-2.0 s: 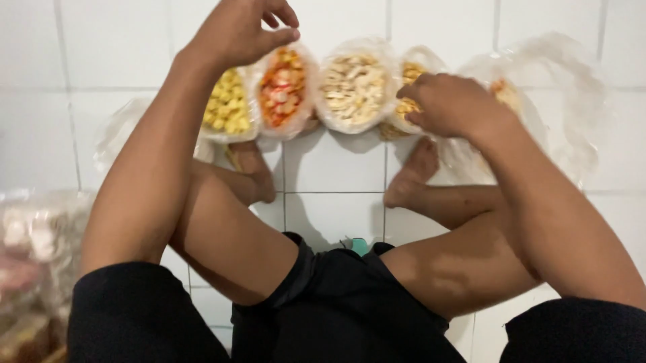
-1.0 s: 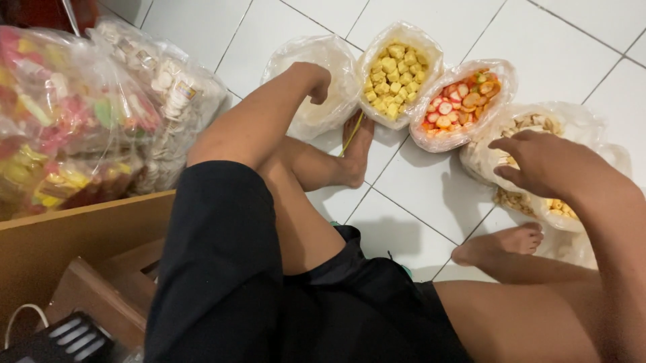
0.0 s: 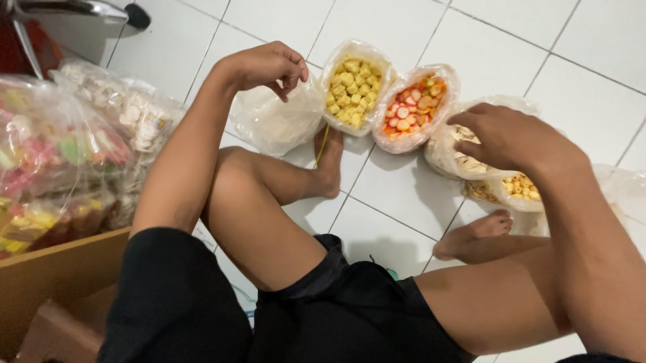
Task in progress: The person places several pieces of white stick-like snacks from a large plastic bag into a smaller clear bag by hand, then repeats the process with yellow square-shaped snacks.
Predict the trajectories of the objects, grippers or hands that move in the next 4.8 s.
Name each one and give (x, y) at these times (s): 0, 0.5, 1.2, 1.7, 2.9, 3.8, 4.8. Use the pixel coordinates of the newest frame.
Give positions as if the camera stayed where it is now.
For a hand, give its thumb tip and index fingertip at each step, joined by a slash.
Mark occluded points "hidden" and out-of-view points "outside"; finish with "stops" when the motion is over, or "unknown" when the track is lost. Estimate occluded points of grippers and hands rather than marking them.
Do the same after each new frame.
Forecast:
small clear plastic bag: (301, 96) (431, 91) (609, 2) outside outside (463, 9) (327, 24)
left hand: (286, 80)/(302, 86) (413, 64)/(449, 49) outside outside outside (441, 44)/outside (342, 82)/(318, 5)
right hand: (458, 145)/(451, 122) (444, 116)/(440, 111) outside outside (580, 36)/(608, 35) (461, 42)/(480, 33) (326, 33)/(328, 32)

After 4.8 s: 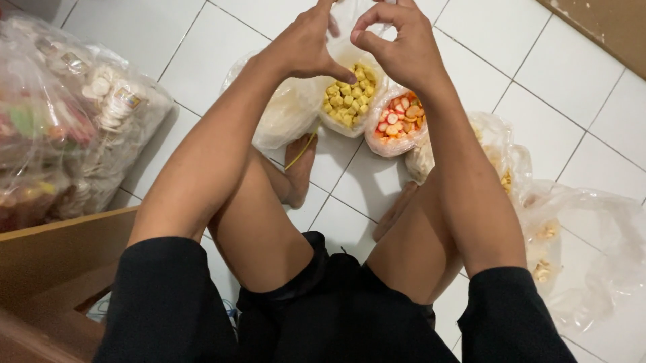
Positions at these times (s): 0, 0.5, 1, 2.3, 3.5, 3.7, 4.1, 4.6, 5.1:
small clear plastic bag: (353, 25) (336, 9) (347, 14) outside (402, 35) (405, 44) (418, 29) (418, 36) (425, 12)
yellow square snack pieces: hidden hidden hidden (350, 76) (449, 16) (443, 31) (486, 10) (439, 35) (402, 38)
left hand: (357, 84)/(341, 5) (342, 32)/outside (339, 42)/outside (329, 44)/outside (390, 75)/(396, 13) (393, 77)/(402, 16) (400, 72)/(410, 8) (401, 69)/(414, 8) (415, 73)/outside
right hand: (355, 34)/(357, 34) (405, 9)/outside (344, 97)/(341, 75) (339, 89)/(340, 75) (422, 35)/(438, 0) (416, 51)/(430, 15) (466, 22)/outside (439, 47)/(439, 22) (423, 40)/(433, 31)

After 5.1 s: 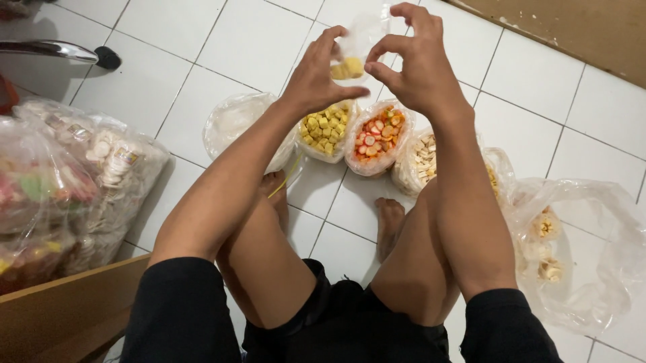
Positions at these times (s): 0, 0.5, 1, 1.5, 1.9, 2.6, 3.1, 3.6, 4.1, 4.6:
small clear plastic bag: (361, 45) (363, 54) (362, 56) (364, 51) (357, 41) (304, 49) (310, 48) (312, 49) (313, 48) (313, 33)
yellow square snack pieces: (347, 69) (351, 90) (348, 93) (354, 94) (346, 75) (296, 56) stops
yellow square snack pieces: hidden hidden hidden hidden hidden hidden hidden hidden (324, 120) (364, 56)
left hand: (368, 96)/(348, 34) (365, 90)/(353, 66) (359, 78)/(358, 57) (365, 82)/(353, 77) (380, 83)/(324, 9) (320, 55)/(279, 21) (318, 61)/(278, 22) (315, 65)/(282, 31) (316, 64)/(283, 29) (317, 63)/(283, 14)
right hand: (362, 68)/(369, 59) (376, 29)/(383, 32) (385, 18)/(391, 24) (382, 18)/(386, 21) (365, 20)/(370, 24) (334, 89)/(335, 78) (327, 138)/(316, 122) (321, 138)/(314, 128) (327, 129)/(317, 118) (363, 59)/(358, 41)

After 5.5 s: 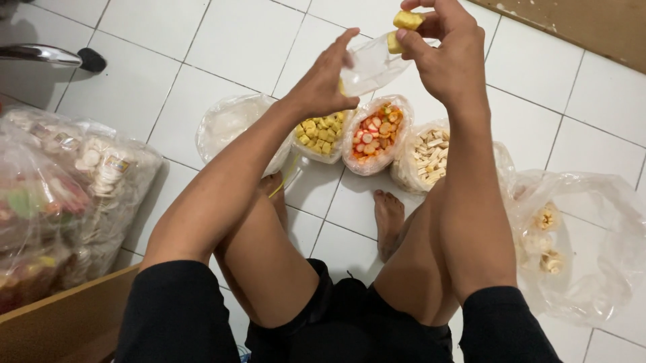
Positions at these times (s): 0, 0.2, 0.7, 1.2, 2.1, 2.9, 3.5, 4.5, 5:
small clear plastic bag: (371, 67) (374, 71) (366, 67) (371, 76) (406, 58) (394, 34) (371, 43) (375, 76) (380, 76)
yellow square snack pieces: (404, 28) (401, 30) (400, 15) outside hidden hidden (423, 40) (373, 90) (377, 113)
left hand: (358, 105)/(359, 30) (363, 112)/(365, 41) (358, 116)/(357, 51) (345, 103)/(367, 68) (372, 117)/(359, 37) (375, 85)/(347, 41) (351, 67)/(329, 27) (382, 120)/(372, 74) (387, 97)/(384, 95)
right hand: (402, 34)/(404, 11) (397, 36)/(398, 13) (395, 22)/(395, 4) (404, 2)/outside outside outside (422, 52)/(427, 30) (402, 74)/(384, 41) (408, 22)/(399, 26)

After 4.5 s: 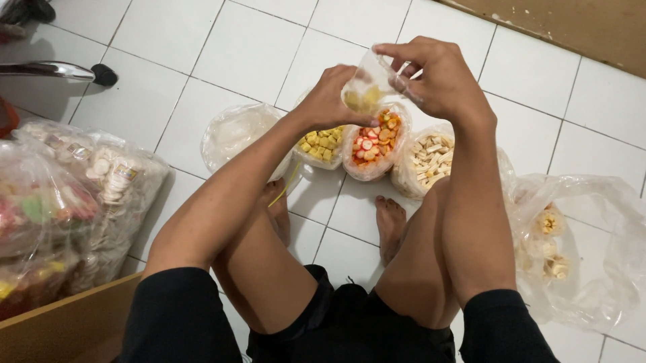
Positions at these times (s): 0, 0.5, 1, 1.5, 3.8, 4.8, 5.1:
small clear plastic bag: (369, 85) (373, 84) (365, 73) (366, 67) hidden (303, 73) (301, 70)
yellow square snack pieces: (367, 98) (371, 119) (357, 111) (356, 93) hidden hidden hidden
left hand: (377, 126)/(367, 83) (381, 104)/(378, 102) (374, 96)/(371, 85) (376, 101)/(376, 91) (317, 77)/(300, 66) (314, 77)/(296, 72) (314, 79)/(289, 73)
right hand: (394, 82)/(376, 51) (396, 33)/(389, 37) (387, 54)/(394, 52) (391, 41)/(400, 39) (339, 95)/(340, 73) (317, 145)/(308, 138) (319, 140)/(307, 130)

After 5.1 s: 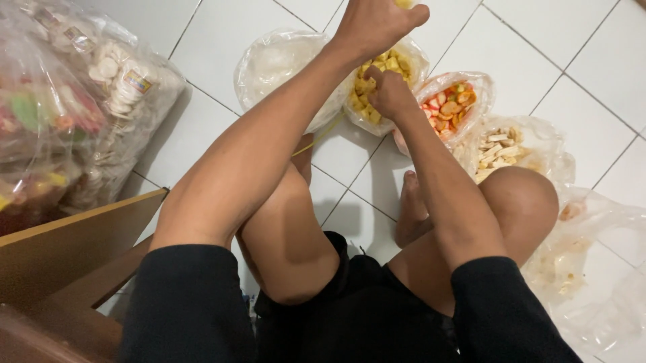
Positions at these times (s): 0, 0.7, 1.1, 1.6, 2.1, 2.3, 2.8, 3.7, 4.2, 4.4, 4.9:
small clear plastic bag: (406, 3) outside outside (511, 1) (507, 17) (510, 20) (523, 22) (548, 7) (539, 17) (533, 15) (545, 15)
yellow square snack pieces: (376, 85) outside outside outside (539, 29) (488, 32) (500, 53) (504, 45) (514, 35) (511, 43) (525, 35)
left hand: (418, 20)/(388, 2) (464, 46)/outside (479, 58)/outside (474, 60)/outside (459, 58)/outside (464, 59)/outside (501, 72)/(490, 2) (507, 91)/(503, 50) (503, 72)/(496, 58) (506, 80)/(503, 27) (520, 60)/(510, 10)
right hand: (378, 94)/(366, 78) outside outside outside (547, 39)/(547, 22) (562, 30)/(516, 29) (555, 9)/(557, 10) outside outside outside outside

